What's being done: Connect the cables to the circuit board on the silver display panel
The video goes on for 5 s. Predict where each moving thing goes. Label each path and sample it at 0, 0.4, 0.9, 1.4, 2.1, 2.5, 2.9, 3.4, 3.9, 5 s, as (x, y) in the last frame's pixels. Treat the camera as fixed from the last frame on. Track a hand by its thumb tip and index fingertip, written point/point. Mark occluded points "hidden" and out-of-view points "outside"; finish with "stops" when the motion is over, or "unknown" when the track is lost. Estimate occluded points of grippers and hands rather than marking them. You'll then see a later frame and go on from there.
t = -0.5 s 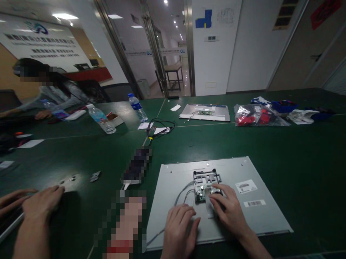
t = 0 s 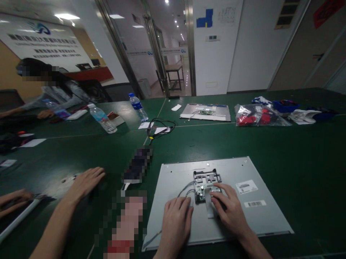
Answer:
left hand: (190, 207)/(193, 200) (186, 200)/(188, 198) (191, 202)/(194, 199) (189, 205)/(196, 195) (184, 206)/(189, 200) (184, 207)/(190, 197) (184, 210)/(194, 195) (185, 211)/(196, 195) stops

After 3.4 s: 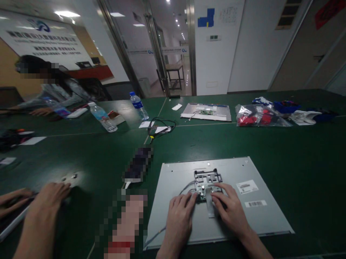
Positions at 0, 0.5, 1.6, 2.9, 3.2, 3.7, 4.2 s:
long gray wire cable: (162, 230) (163, 231) (163, 229) (162, 231) (167, 228) (173, 220) (173, 220)
left hand: (187, 210)/(198, 194) (187, 209)/(198, 194) (187, 210)/(198, 192) (187, 213)/(198, 194) (194, 218)/(204, 202) (210, 225)/(218, 215) (213, 224)/(218, 216)

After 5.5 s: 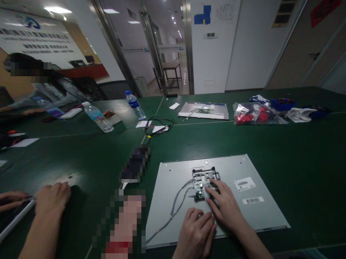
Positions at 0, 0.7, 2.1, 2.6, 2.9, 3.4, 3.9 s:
left hand: (213, 226)/(219, 222) (212, 228)/(218, 224) (209, 208)/(212, 196) (209, 206)/(211, 192) (208, 206)/(210, 192) (207, 205)/(208, 192) (207, 208)/(210, 199)
right hand: (212, 199)/(206, 189) (213, 198)/(207, 189) (245, 208)/(243, 210) (221, 194)/(214, 188) (208, 187)/(200, 184) stops

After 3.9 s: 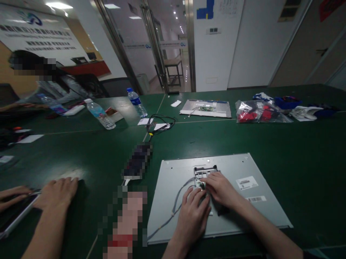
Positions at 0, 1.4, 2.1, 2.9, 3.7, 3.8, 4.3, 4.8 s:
left hand: (209, 207)/(212, 198) (208, 209)/(213, 203) (211, 213)/(215, 208) (214, 211)/(216, 205) (213, 208)/(216, 201) stops

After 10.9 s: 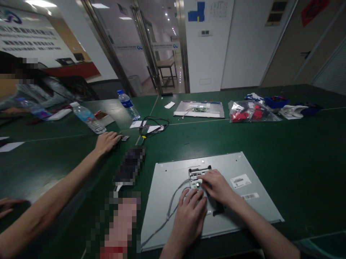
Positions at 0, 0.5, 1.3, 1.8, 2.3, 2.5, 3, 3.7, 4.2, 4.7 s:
left hand: (205, 208)/(209, 200) (208, 210)/(210, 205) (209, 213)/(211, 211) (210, 216)/(212, 214) (210, 217)/(210, 220) (210, 217)/(211, 219) (203, 214)/(208, 217) (188, 213)/(187, 202) (188, 208)/(187, 195) (190, 206)/(189, 194)
right hand: (203, 183)/(197, 179) (203, 183)/(197, 178) (204, 183)/(197, 178) (203, 183)/(198, 179) (203, 182)/(198, 178) (203, 181)/(198, 178) (206, 177)/(202, 174) (231, 191)/(226, 186) (234, 194)/(229, 190) (234, 193)/(229, 190)

